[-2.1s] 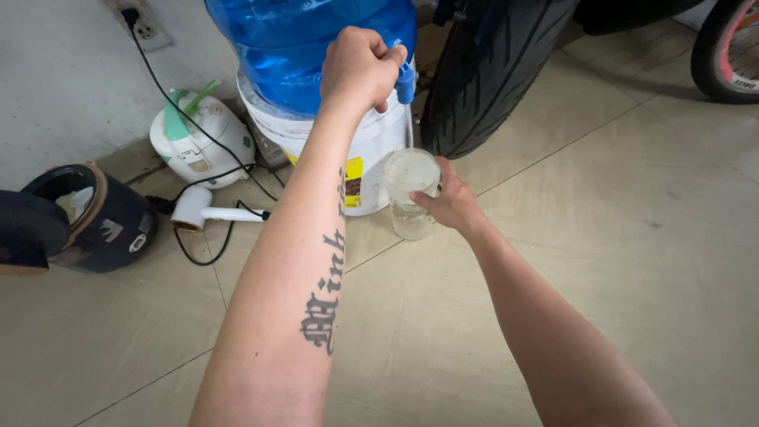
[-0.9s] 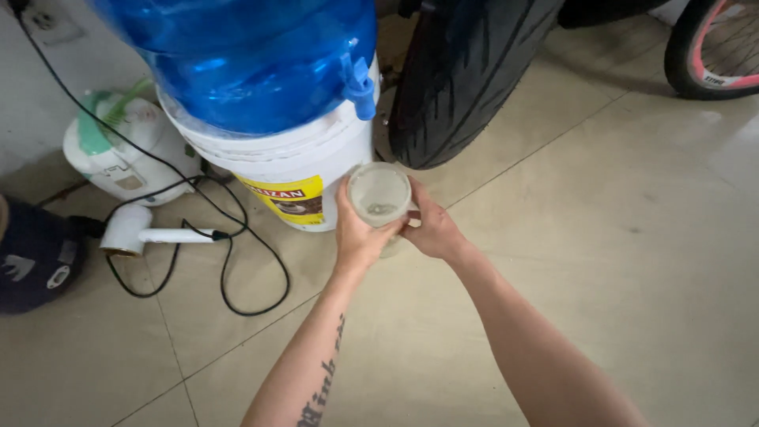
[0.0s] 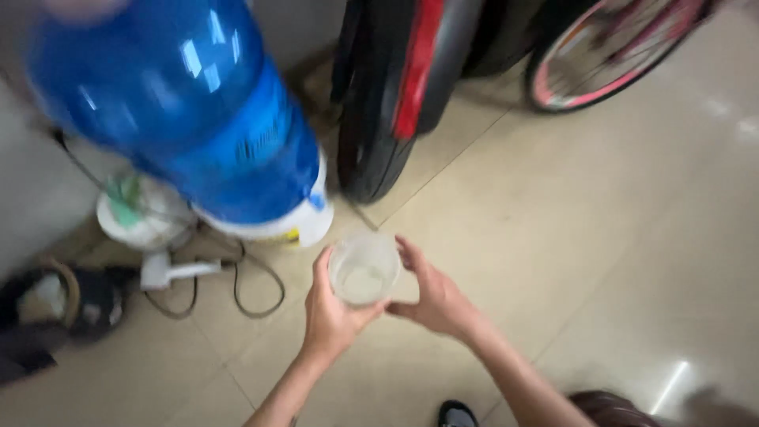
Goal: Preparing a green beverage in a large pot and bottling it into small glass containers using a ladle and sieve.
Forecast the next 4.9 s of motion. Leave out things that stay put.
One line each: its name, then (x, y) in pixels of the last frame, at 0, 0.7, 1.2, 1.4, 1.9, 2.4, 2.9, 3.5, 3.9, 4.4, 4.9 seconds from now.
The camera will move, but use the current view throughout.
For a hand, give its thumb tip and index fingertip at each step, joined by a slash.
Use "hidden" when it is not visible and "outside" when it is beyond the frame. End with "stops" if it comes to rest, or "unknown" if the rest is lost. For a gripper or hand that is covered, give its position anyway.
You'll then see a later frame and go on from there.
tall translucent plastic container: (364, 270) outside hidden hidden hidden hidden hidden hidden hidden hidden hidden
right hand: (386, 309)/(399, 234) outside unknown

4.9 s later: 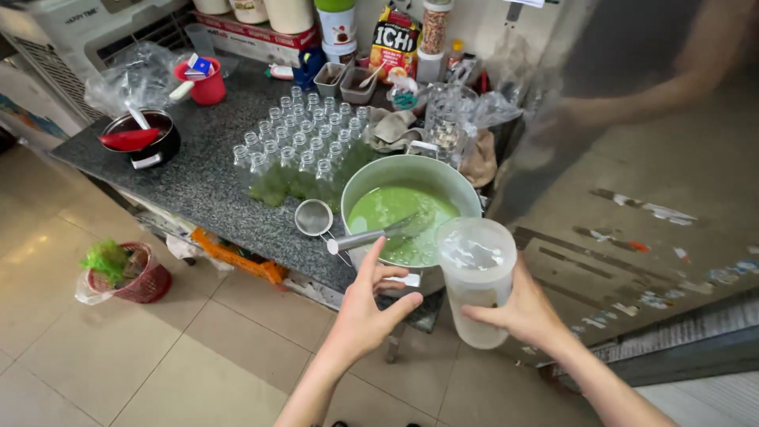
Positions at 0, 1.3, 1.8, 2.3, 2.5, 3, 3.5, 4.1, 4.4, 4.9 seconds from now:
tall translucent plastic container: (478, 282) (530, 265) (532, 253) (539, 236) (559, 236) (520, 174) (410, 135) (187, 59) (224, 50) (249, 76)
left hand: (417, 301)/(377, 238) (364, 259)/(358, 224) (367, 232)/(365, 208) (353, 232)/(351, 209) (343, 225)/(341, 203) (314, 223)/(314, 204) (255, 187)/(258, 170) (202, 83)/(175, 53) (241, 66)/(211, 43) (264, 92)/(232, 69)
right hand: (466, 310)/(494, 244) (507, 289)/(528, 215) (517, 285)/(528, 208) (523, 277)/(518, 201) (525, 273)/(510, 196) (485, 201)/(438, 173) (377, 138)/(423, 84) (228, 94)/(227, 40) (387, 81)/(393, 86) (452, 142)/(467, 149)

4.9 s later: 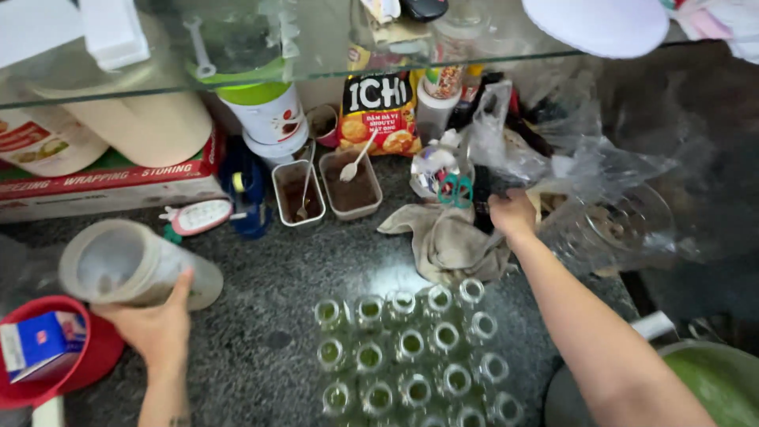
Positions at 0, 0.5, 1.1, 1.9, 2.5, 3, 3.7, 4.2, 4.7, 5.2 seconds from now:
tall translucent plastic container: (142, 268) (90, 275) (78, 234) (81, 245) stops
steel whisk: outside outside outside outside outside outside outside outside outside (659, 322)
left hand: (189, 275)/(98, 279) (143, 274)/(42, 293) (127, 229)/(27, 248) outside outside outside outside outside outside outside
right hand: (492, 192)/(509, 189) (484, 188)/(502, 193) (494, 177)/(510, 185) (457, 248)/(447, 244) (418, 309)/(409, 298) unknown

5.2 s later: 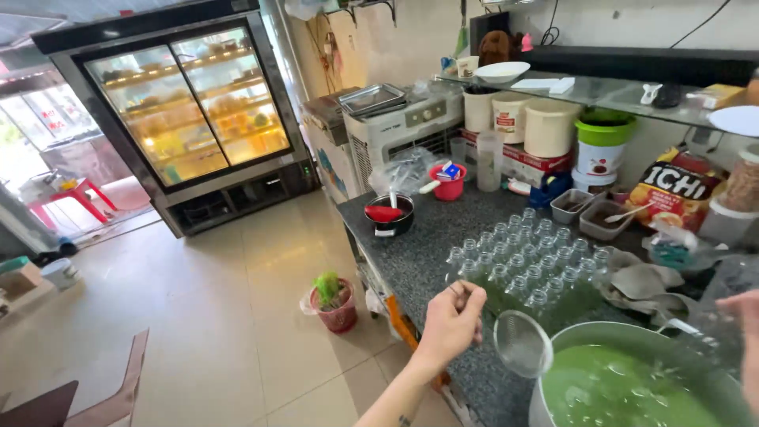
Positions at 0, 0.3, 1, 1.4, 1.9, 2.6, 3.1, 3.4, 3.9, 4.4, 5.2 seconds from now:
steel whisk: (723, 326) (740, 361) outside outside outside outside outside outside outside outside outside
small metal sieve: (521, 344) (589, 370) (632, 350) (607, 372) outside outside (657, 372) (718, 424) outside (614, 409) outside
left hand: (482, 293)/(481, 295) (518, 316)/(529, 327) (594, 354)/(610, 345) (568, 365)/(586, 360) (566, 396)/(570, 400) (573, 368)/(584, 381) (638, 358)/(643, 354) (672, 402)/(684, 399) outside (581, 346)/(588, 359) (649, 405)/(655, 414)
right hand: (727, 290)/(709, 306) outside/(756, 328) outside outside outside outside outside outside outside outside outside

